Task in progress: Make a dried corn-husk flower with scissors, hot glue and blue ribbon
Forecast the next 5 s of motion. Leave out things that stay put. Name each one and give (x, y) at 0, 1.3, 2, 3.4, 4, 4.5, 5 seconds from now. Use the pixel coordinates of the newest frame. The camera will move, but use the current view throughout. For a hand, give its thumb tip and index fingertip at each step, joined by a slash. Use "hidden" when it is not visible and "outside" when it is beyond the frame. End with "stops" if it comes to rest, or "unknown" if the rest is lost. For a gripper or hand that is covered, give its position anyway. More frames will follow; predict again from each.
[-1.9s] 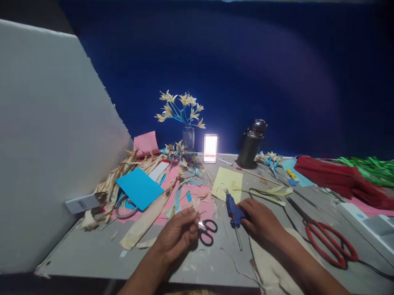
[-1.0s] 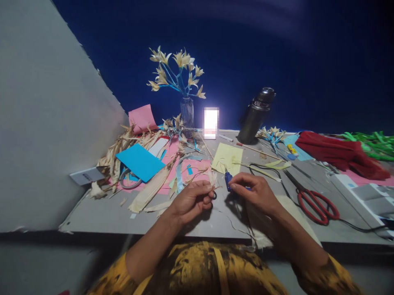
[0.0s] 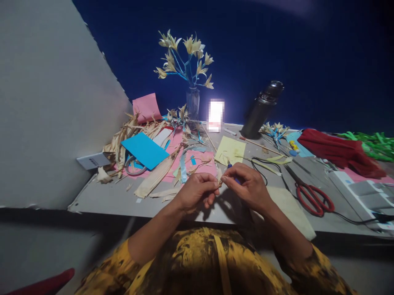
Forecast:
right hand: (223, 177)/(225, 181) (224, 179)/(226, 182) (229, 177)/(228, 183) (234, 174)/(235, 181) (223, 181)/(225, 183) (222, 185)/(224, 185) (228, 183)/(226, 184)

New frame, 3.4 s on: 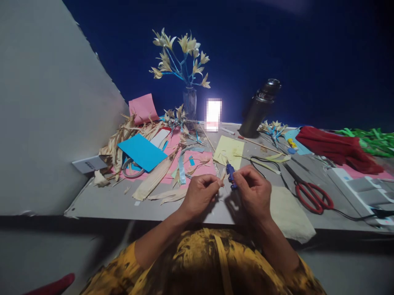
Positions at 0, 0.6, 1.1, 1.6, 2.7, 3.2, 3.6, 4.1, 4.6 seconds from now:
small corn-husk flower: (222, 181) (221, 179) (221, 183) (224, 183) (226, 184) (204, 174) (199, 167) (196, 162) (183, 163)
left hand: (223, 182)/(222, 190) (223, 181)/(222, 188) (223, 187)/(221, 191) (224, 187)/(220, 194) (221, 187)/(221, 194) (206, 177)/(203, 185) (201, 169)/(198, 177) (200, 163)/(198, 171) (185, 164)/(185, 169)
right hand: (233, 174)/(234, 182) (222, 182)/(224, 184) (222, 185)/(223, 186) (227, 184)/(226, 184) (243, 181)/(243, 175) (249, 159)/(248, 164) (229, 153)/(232, 159) (222, 143)/(226, 150) (227, 163)/(224, 168)

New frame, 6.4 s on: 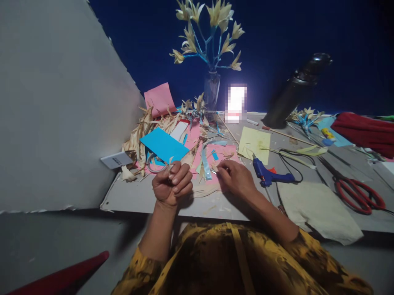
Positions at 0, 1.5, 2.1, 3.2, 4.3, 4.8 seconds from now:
small corn-husk flower: (171, 165) (220, 169) (223, 169) (219, 168) (226, 165) (227, 163)
small corn-husk petal: (215, 170) hidden (230, 171) hidden (244, 163) (237, 164)
left hand: (171, 170)/(170, 177) (223, 167)/(224, 169) (227, 171)/(223, 176) (221, 166)/(219, 169) (232, 168)/(229, 173) (229, 167)/(230, 167)

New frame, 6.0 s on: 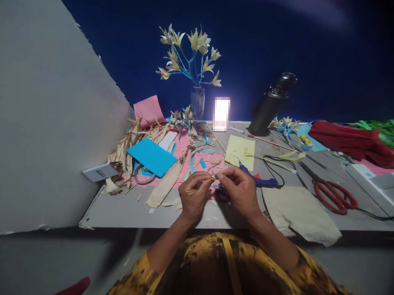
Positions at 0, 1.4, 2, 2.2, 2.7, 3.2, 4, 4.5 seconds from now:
small corn-husk flower: (213, 176) (211, 182) (210, 177) (209, 174) (220, 181) (221, 183) (222, 187) (225, 187)
left hand: (212, 178)/(213, 180) (212, 182)/(211, 184) (206, 178)/(209, 179) (210, 177)/(209, 182) (222, 184)/(216, 187) (224, 187)/(219, 188) (227, 187)/(225, 190) (225, 188)/(223, 190)
right hand: (217, 175)/(220, 179) (217, 181)/(215, 184) (215, 177)/(214, 177) (218, 177)/(216, 176) (222, 182)/(223, 183) (224, 185)/(225, 185) (226, 185)/(227, 187) (227, 187)/(227, 187)

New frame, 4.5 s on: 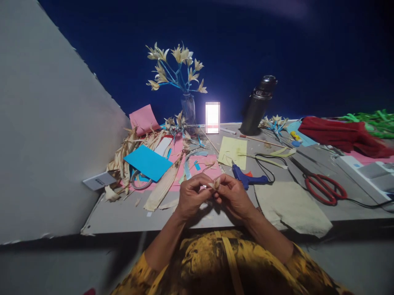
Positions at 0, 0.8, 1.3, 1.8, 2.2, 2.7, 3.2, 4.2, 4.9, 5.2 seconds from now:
right hand: (215, 186)/(217, 187) (217, 187)/(218, 188) (218, 184)/(219, 189) (218, 183)/(218, 187) (216, 183)/(215, 185) (214, 183)/(214, 187) (213, 181)/(214, 188) (211, 181)/(209, 185) (216, 184)/(213, 185) (216, 184)/(216, 191)

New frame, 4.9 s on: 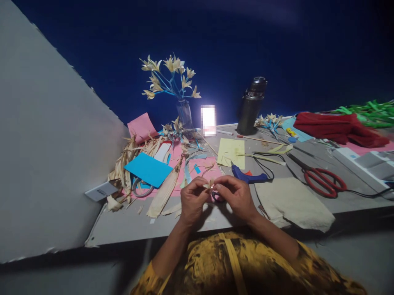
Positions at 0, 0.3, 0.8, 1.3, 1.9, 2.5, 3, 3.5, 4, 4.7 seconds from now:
small corn-husk flower: (210, 187) (213, 190) (201, 186) (190, 193) (173, 195) (179, 188) (198, 184) (203, 174) (219, 156) (224, 157)
left hand: (212, 188)/(208, 190) (214, 191)/(212, 194) (208, 192)/(204, 192) (194, 195)/(188, 198) (179, 197)/(175, 199) (184, 193)/(184, 193) (204, 191)/(201, 189) (208, 179)/(201, 182) (222, 156)/(218, 158) (225, 160)/(219, 162)
right hand: (215, 186)/(212, 186) (215, 186)/(216, 193) (216, 188)/(215, 190) (235, 198)/(233, 209) (215, 185)/(215, 188) (201, 184)/(204, 184) (214, 185)/(215, 185) (252, 182)/(241, 172) (253, 182)/(245, 174) unknown

